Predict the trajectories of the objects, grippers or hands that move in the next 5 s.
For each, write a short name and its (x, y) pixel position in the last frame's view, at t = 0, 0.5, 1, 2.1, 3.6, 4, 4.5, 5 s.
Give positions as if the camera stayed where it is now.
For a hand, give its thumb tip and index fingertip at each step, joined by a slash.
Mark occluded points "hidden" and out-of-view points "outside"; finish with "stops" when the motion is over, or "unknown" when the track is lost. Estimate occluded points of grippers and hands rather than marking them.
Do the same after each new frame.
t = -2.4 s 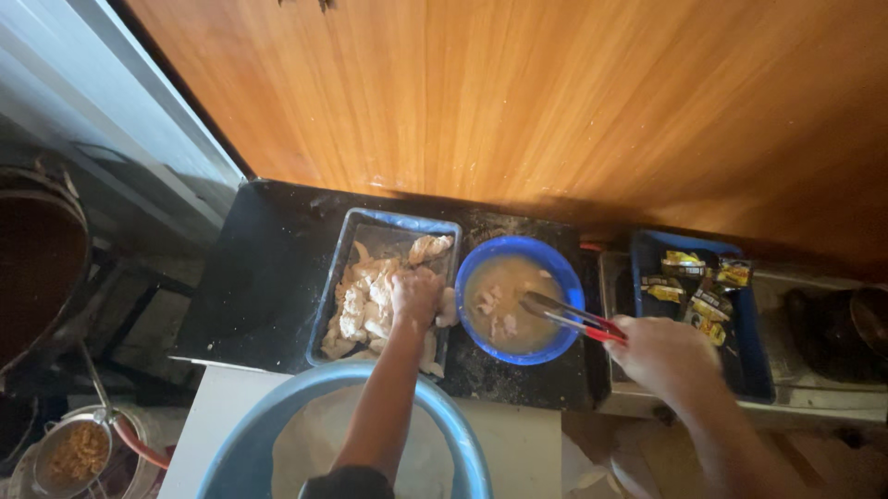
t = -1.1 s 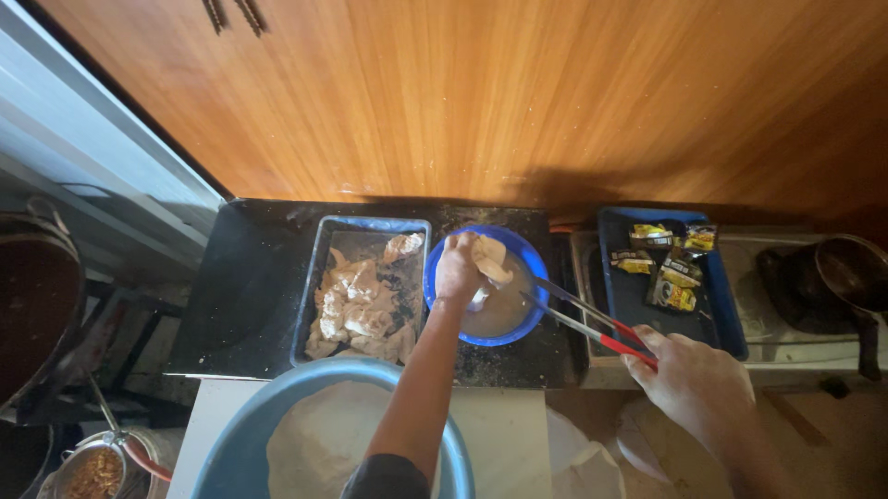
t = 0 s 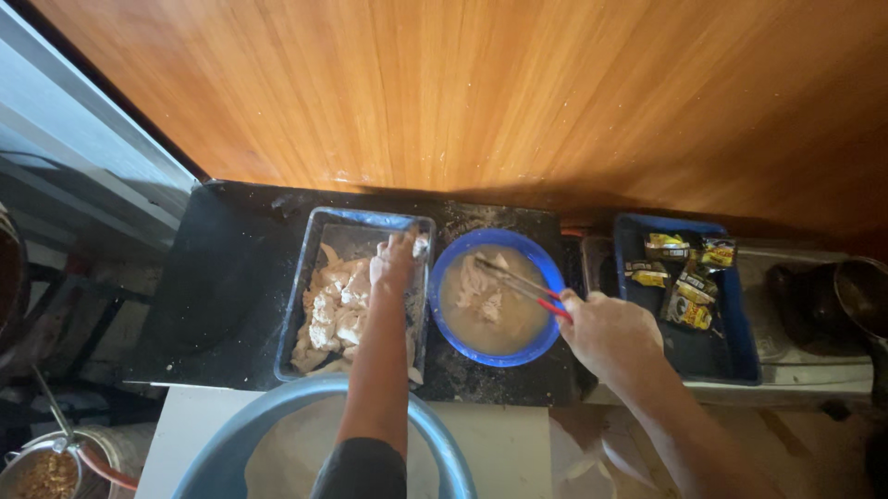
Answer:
metal tongs with red handles: (530, 290) (562, 324) (601, 351) (553, 334) (603, 350) (552, 303) (550, 326) (539, 312)
floured chicken piece: (419, 245) (411, 256) (512, 305) hidden hidden hidden hidden hidden
small handful of floured chicken pieces: hidden hidden hidden (400, 335) (515, 298) (503, 293) hidden hidden
left hand: (415, 260)/(414, 227) (411, 255)/(400, 250) (502, 299)/(493, 276) (410, 332)/(403, 322) (498, 273)/(480, 268) (408, 367)/(401, 369) (377, 485)/(371, 465) (391, 471)/(385, 457)
right hand: (560, 320)/(572, 299) (599, 357)/(610, 342) (643, 391)/(655, 358) (598, 369)/(607, 356) (642, 393)/(652, 370) (582, 332)/(592, 322) (583, 356)/(591, 338) (572, 334)/(580, 321)

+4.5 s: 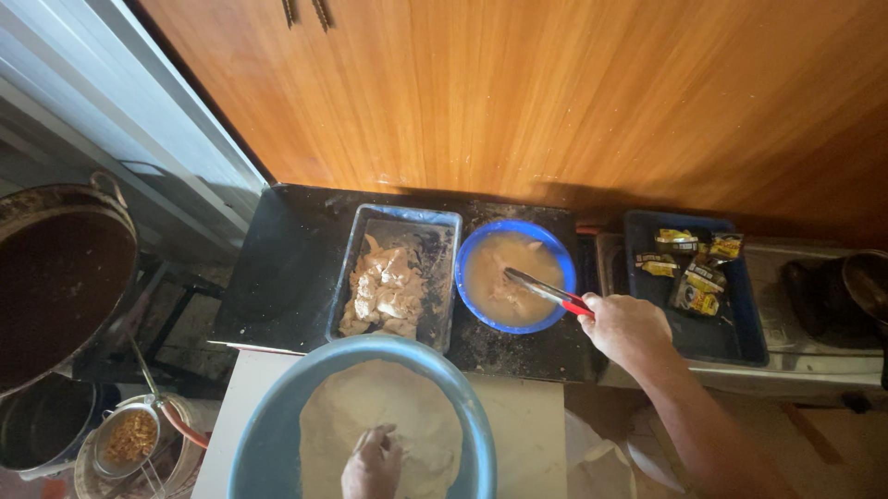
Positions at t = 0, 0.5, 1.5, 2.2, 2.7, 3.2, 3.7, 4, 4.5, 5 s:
metal tongs with red handles: (549, 292) (540, 280) (557, 300) (593, 291) (603, 303) (637, 311) (623, 334) (584, 330) (570, 336) (570, 326)
small light blue plastic strainer basket: hidden hidden hidden (510, 275) (507, 277) (512, 275) (512, 266) (532, 260) stops
left hand: (397, 441)/(393, 424) (410, 426)/(405, 415) (412, 423)/(408, 409) (535, 321)/(524, 303) (545, 290)/(541, 281) (542, 278)/(538, 281) (545, 265)/(543, 260) (564, 293)/(558, 287) (570, 315)/(567, 304) (566, 311)/(562, 294)
right hand: (579, 317)/(587, 303) (569, 297)/(577, 289) (575, 314)/(588, 320) (633, 302)/(630, 317) (656, 320)/(649, 347) (684, 352)/(677, 349) (671, 372)/(678, 337) (598, 355)/(610, 325) (571, 345)/(581, 316) (570, 333)/(578, 306)

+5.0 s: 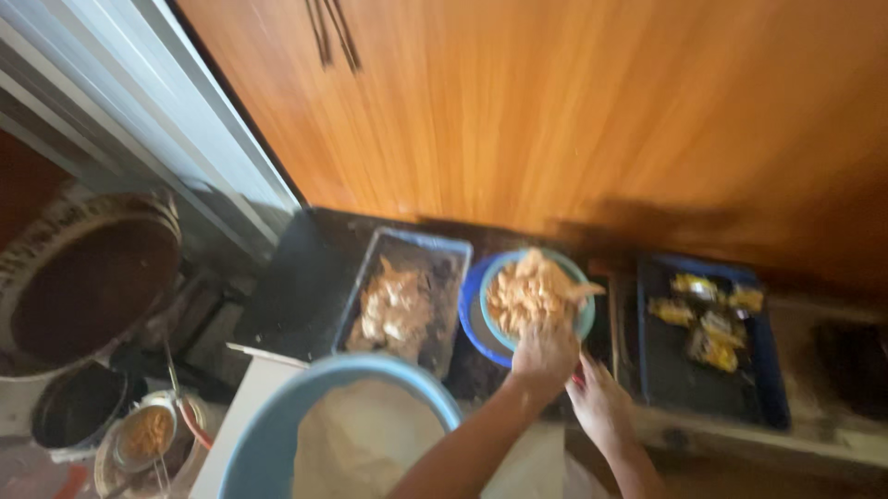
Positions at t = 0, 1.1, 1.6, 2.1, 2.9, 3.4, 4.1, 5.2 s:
metal tongs with red handles: (572, 369) (557, 345) (555, 340) (543, 350) (508, 358) stops
small light blue plastic strainer basket: (537, 298) (521, 291) (521, 293) (509, 303) stops
flour-coated chicken piece: hidden hidden hidden hidden hidden hidden (402, 496) (379, 450)
left hand: (564, 352)/(563, 334) (542, 333)/(544, 326) (542, 331)/(544, 321) (500, 435)/(485, 397) (341, 451)/(349, 451) (365, 472)/(363, 468) (378, 458)/(379, 431) (339, 467)/(341, 446)
right hand: (569, 375)/(580, 349) (558, 360)/(574, 336) (551, 355)/(567, 332) (554, 357)/(593, 332) (361, 451)/(354, 459) (373, 481)/(377, 478) (405, 496)/(399, 486) (370, 463)/(385, 437)

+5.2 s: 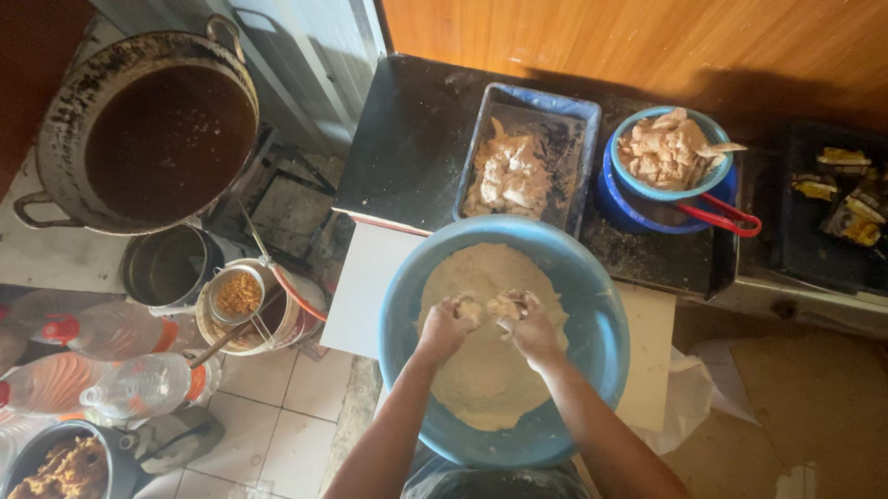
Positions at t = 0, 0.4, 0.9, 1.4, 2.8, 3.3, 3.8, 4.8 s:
flour-coated chicken piece: (505, 308) (526, 285) (508, 294) (524, 292) (526, 305) (513, 311) (530, 312) (535, 263)
flour-coated chicken piece: (469, 309) (467, 295) (484, 292) (486, 300) (457, 309) (490, 323) (449, 298) (454, 284)
left hand: (467, 322)/(462, 304) (479, 288)/(463, 276) (482, 287)/(493, 285) (489, 313)/(483, 293) (462, 309)/(463, 305) (494, 328)/(485, 306) (471, 299)/(455, 286) (471, 287)/(463, 283)
right hand: (499, 318)/(507, 297) (528, 288)/(542, 275) (510, 289)/(504, 285) (516, 287)/(527, 271) (517, 315)/(512, 305) (517, 311)/(524, 281) (520, 312)/(530, 310) (522, 258)/(528, 247)

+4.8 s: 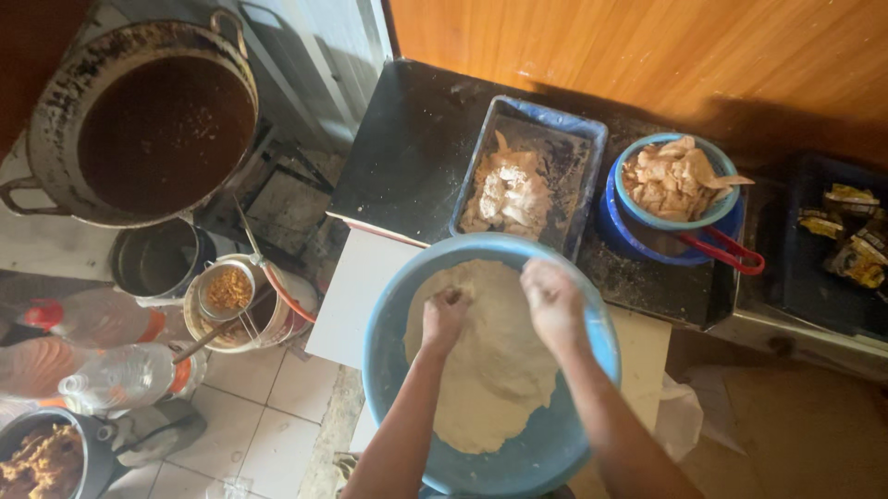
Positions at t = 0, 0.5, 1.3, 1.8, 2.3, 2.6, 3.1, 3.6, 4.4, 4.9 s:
flour-coated chicken piece: (452, 294) (443, 307) (428, 327) (435, 304) (435, 309) (444, 307) (436, 304) (480, 311) hidden hidden
flour-coated chicken piece: hidden hidden hidden hidden (476, 388) (522, 337) (542, 304) (504, 308) hidden hidden
left hand: (470, 298)/(462, 293) (446, 304)/(410, 310) (439, 333)/(430, 327) (447, 315)/(440, 317) (449, 312)/(446, 301) (457, 312)/(451, 310) (468, 306)/(464, 310) (496, 317)/(486, 310) (465, 335)/(441, 303) (479, 368)/(460, 356)
right hand: (525, 276)/(532, 264) (499, 286)/(508, 273) (489, 339)/(504, 327) (501, 375)/(512, 348) (472, 379)/(474, 375) (528, 344)/(531, 327) (522, 304)/(526, 306) (502, 305)/(504, 304) (529, 236)/(548, 220) (472, 366)/(473, 363)

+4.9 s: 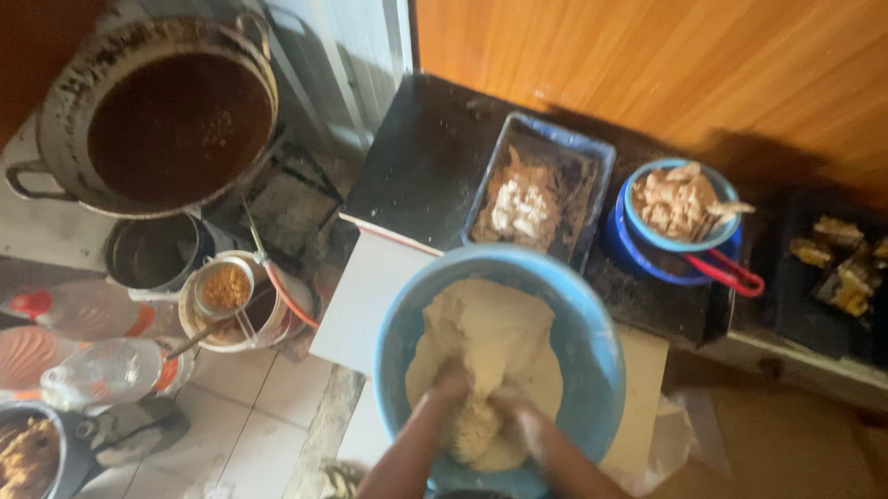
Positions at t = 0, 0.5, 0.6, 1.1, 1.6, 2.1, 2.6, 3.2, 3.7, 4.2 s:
flour-coated chicken piece: hidden (460, 322) (459, 319) (480, 333) (462, 313) hidden hidden hidden hidden hidden
left hand: (482, 380)/(463, 368) (459, 327)/(459, 324) (459, 326)/(462, 322) (478, 343)/(478, 337) (473, 313)/(469, 311) (479, 338)/(475, 319) (391, 366)/(369, 335) stops
right hand: (476, 378)/(477, 375) (478, 348)/(476, 326) (456, 391)/(447, 365) (502, 339)/(497, 334) (537, 319)/(545, 314) (549, 261)/(578, 242) (428, 400)/(446, 370) (435, 432)/(468, 388) (482, 334)/(483, 327) (425, 420)/(431, 385)

